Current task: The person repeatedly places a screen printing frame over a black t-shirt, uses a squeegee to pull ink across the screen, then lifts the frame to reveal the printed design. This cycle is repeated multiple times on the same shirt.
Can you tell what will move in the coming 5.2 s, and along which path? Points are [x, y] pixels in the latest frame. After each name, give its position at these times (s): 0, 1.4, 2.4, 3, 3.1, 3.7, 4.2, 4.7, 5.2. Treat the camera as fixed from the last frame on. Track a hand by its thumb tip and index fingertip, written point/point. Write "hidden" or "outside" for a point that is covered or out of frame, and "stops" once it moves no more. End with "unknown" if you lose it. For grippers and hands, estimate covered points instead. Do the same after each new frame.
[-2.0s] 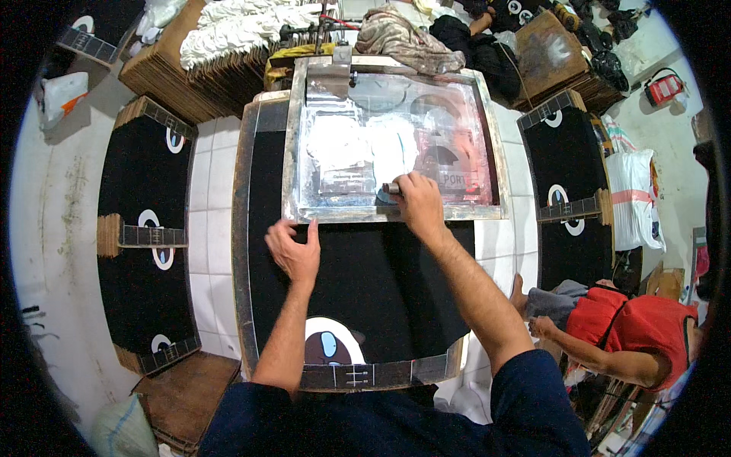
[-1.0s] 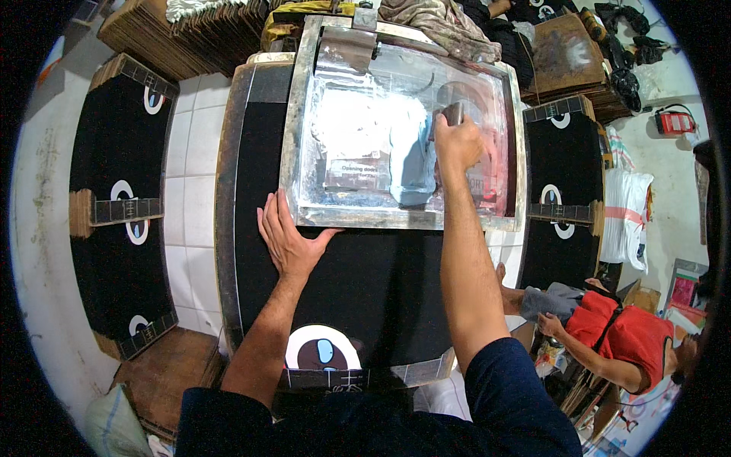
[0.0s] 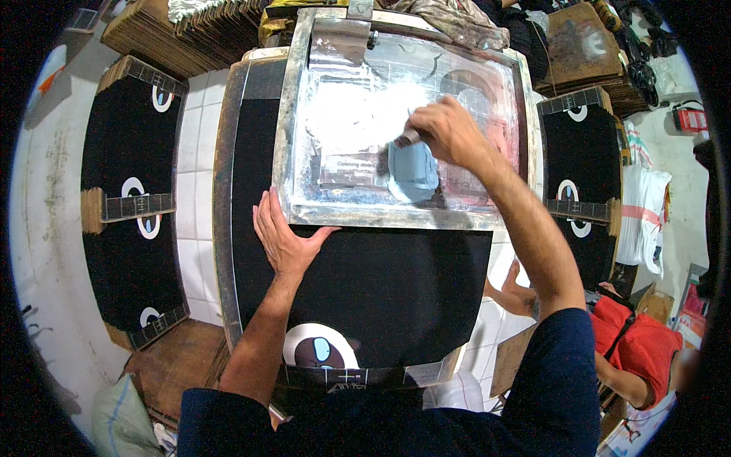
screen printing frame: [407, 123] [398, 119] [384, 124] [385, 115] stops
small squeegee for blue ink: [416, 131] [418, 189] [399, 211] stops
wide squeegee for white ink: [339, 42] [339, 42] [343, 55] [342, 68] [339, 66] [333, 135] [349, 96] [335, 147] [340, 32]
right hand: [425, 133]/[414, 130] [431, 183]/[431, 170] [366, 61]/[360, 43] [369, 81]/[362, 64] [368, 73]/[359, 59] [366, 140]/[359, 123] [367, 110]/[372, 81] [368, 157]/[362, 137] [356, 44]/[359, 21]

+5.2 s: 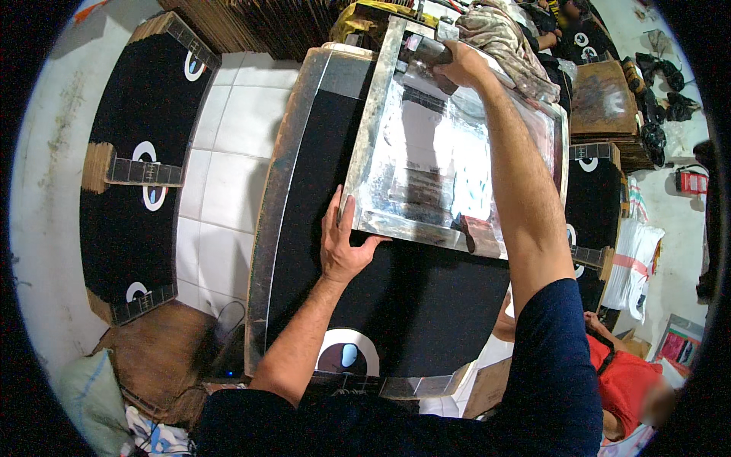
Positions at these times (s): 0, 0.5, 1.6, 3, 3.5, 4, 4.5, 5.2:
screen printing frame: [459, 143] [467, 149] [487, 167] [549, 42] [554, 41] [580, 77] [565, 56] [584, 76]
wide squeegee for white ink: [428, 53] [438, 76] stops
board with black printed shirt: hidden hidden hidden [288, 237] [251, 212] [245, 315] [308, 239] [347, 204]
left hand: [386, 235]/[350, 193] [383, 234]/[349, 193] [382, 227]/[348, 190] [251, 324]/[248, 320] [205, 292]/[201, 286] outside [436, 380]/[440, 368] [206, 322]/[219, 333]
right hand: [434, 67]/[440, 46] [481, 251]/[489, 222] [476, 228]/[489, 218] [648, 53]/[642, 47] [629, 34]/[637, 36] [614, 39]/[614, 36] [608, 34]/[610, 36] [627, 41]/[635, 37]

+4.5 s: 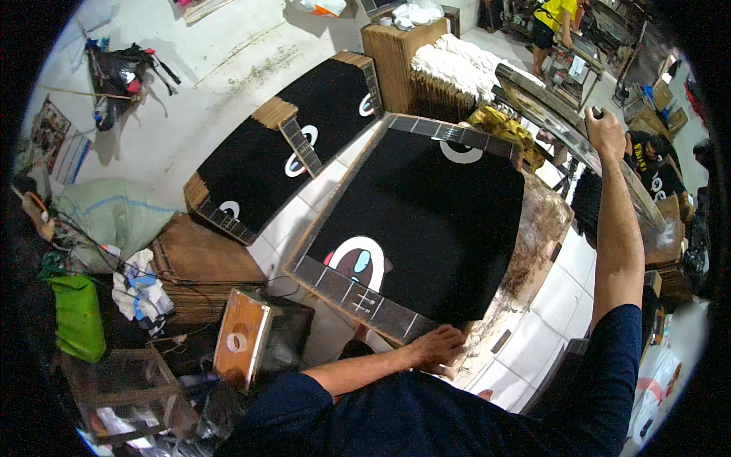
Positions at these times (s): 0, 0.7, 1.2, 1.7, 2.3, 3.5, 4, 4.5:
screen printing frame: [571, 128] [580, 136] [575, 130] [580, 139] [577, 119] [578, 130] [521, 199] [520, 200]
small squeegee for blue ink: hidden hidden hidden hidden hidden hidden [511, 233] [544, 239]
board with black printed shirt: [411, 223] [438, 233] [448, 266] [447, 267] [453, 259] [449, 254] stops
left hand: [453, 361]/[463, 345] [300, 234]/[300, 251] [328, 262]/[319, 254] [327, 268]/[315, 256] [335, 266]/[320, 247] [529, 178]/[522, 156] [443, 199]/[443, 216] unknown
right hand: [585, 108]/[599, 114] [592, 106]/[610, 108] [593, 108]/[607, 114] [593, 99]/[608, 107] [597, 91]/[610, 101] [603, 81]/[608, 96] [508, 234]/[514, 227] [538, 233]/[545, 241]

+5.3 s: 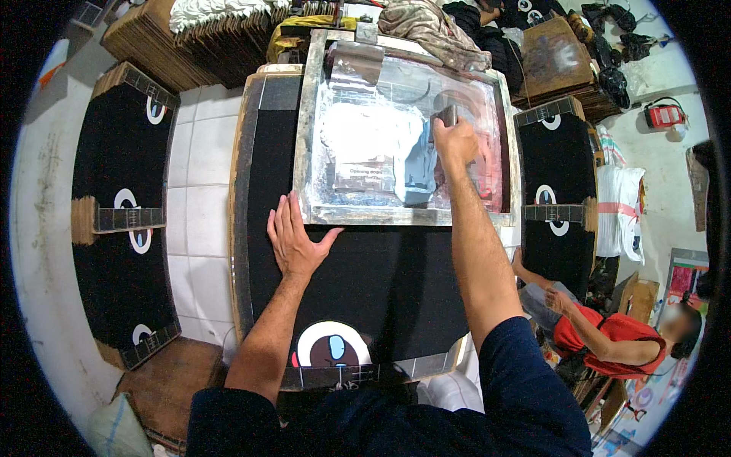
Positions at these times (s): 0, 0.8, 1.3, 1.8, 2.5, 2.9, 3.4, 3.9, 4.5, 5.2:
screen printing frame: [408, 135] [406, 134] [401, 132] [402, 131] [404, 130] [405, 133] [404, 133] [397, 129] [390, 128] [384, 127]
small squeegee for blue ink: [445, 119] [419, 145] [420, 139] [418, 136] [421, 152] [427, 140] [426, 201] [427, 208] stops
wide squeegee for white ink: [356, 64] [356, 64] [356, 64] [356, 64] [356, 64] [356, 64] [356, 64] [349, 60] [354, 111] [355, 101]
right hand: [438, 122]/[452, 125] [429, 151]/[420, 139] [432, 143]/[425, 133] [431, 136]/[420, 127] [434, 159]/[426, 150] [437, 145]/[434, 135] [431, 211]/[428, 193] [356, 69]/[361, 34] [371, 119]/[366, 109] [369, 108]/[366, 97]

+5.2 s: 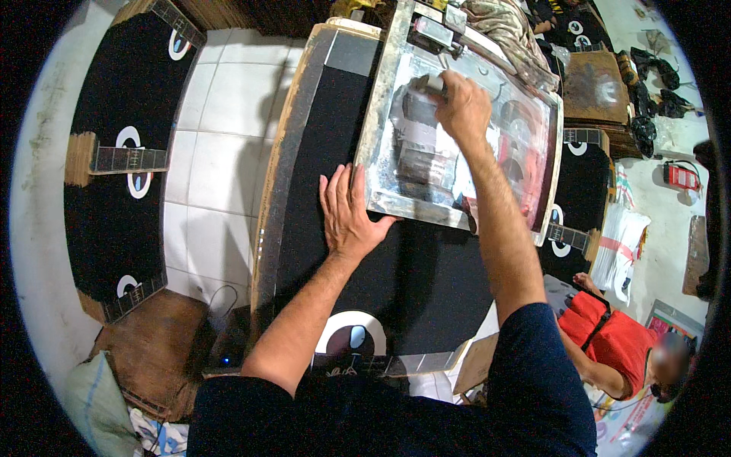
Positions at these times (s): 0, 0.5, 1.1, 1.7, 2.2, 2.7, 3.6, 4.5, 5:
screen printing frame: [460, 123] [465, 129] [461, 125] [467, 126] [471, 131] [475, 138] [478, 139] [592, 70] [566, 32]
small squeegee for blue ink: [472, 214] [472, 214] [472, 214] [472, 214] [472, 214] [479, 190] [465, 200] hidden hidden
wide squeegee for white ink: [434, 87] [425, 128] [442, 81] [446, 87] [433, 37] [447, 50] [447, 50] hidden hidden
left hand: [393, 212]/[360, 165] [385, 208]/[364, 166] [388, 214]/[376, 176] [385, 214]/[371, 177] [383, 215]/[365, 176] [374, 210]/[356, 174] [373, 211]/[352, 178] [245, 265]/[248, 273] [257, 306]/[262, 299]
right hand: [441, 97]/[443, 85] [434, 136]/[435, 119] [443, 97]/[453, 68] [452, 99]/[458, 81] [439, 41]/[444, 16] [486, 204]/[491, 184] [475, 202]/[478, 185] [643, 77]/[643, 75] [652, 64]/[651, 64]

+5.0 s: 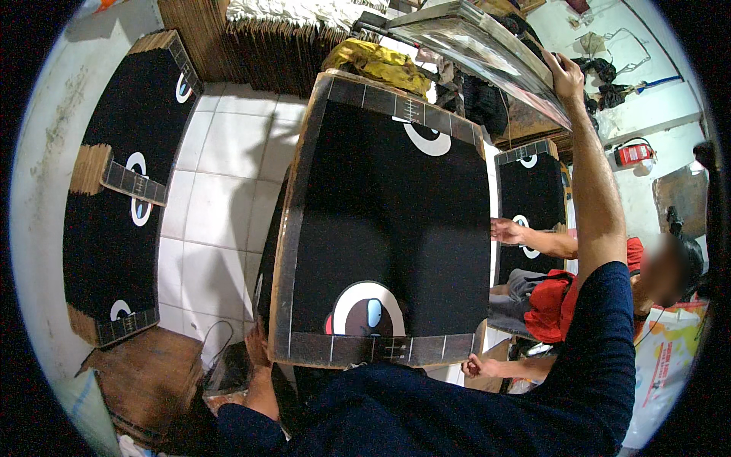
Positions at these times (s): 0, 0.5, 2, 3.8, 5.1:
screen printing frame: [485, 55] [490, 61] [505, 72] hidden hidden
board with black printed shirt: [270, 251] [264, 220] [343, 210] [384, 237] [386, 225]
left hand: [260, 326]/[263, 322] [229, 313]/[226, 317] [217, 312]/[229, 322] [290, 270]/[255, 263] unknown
right hand: [543, 51]/[550, 54] [544, 43]/[547, 45] [533, 44]/[538, 46] [539, 49]/[542, 56] [435, 159]/[431, 150]

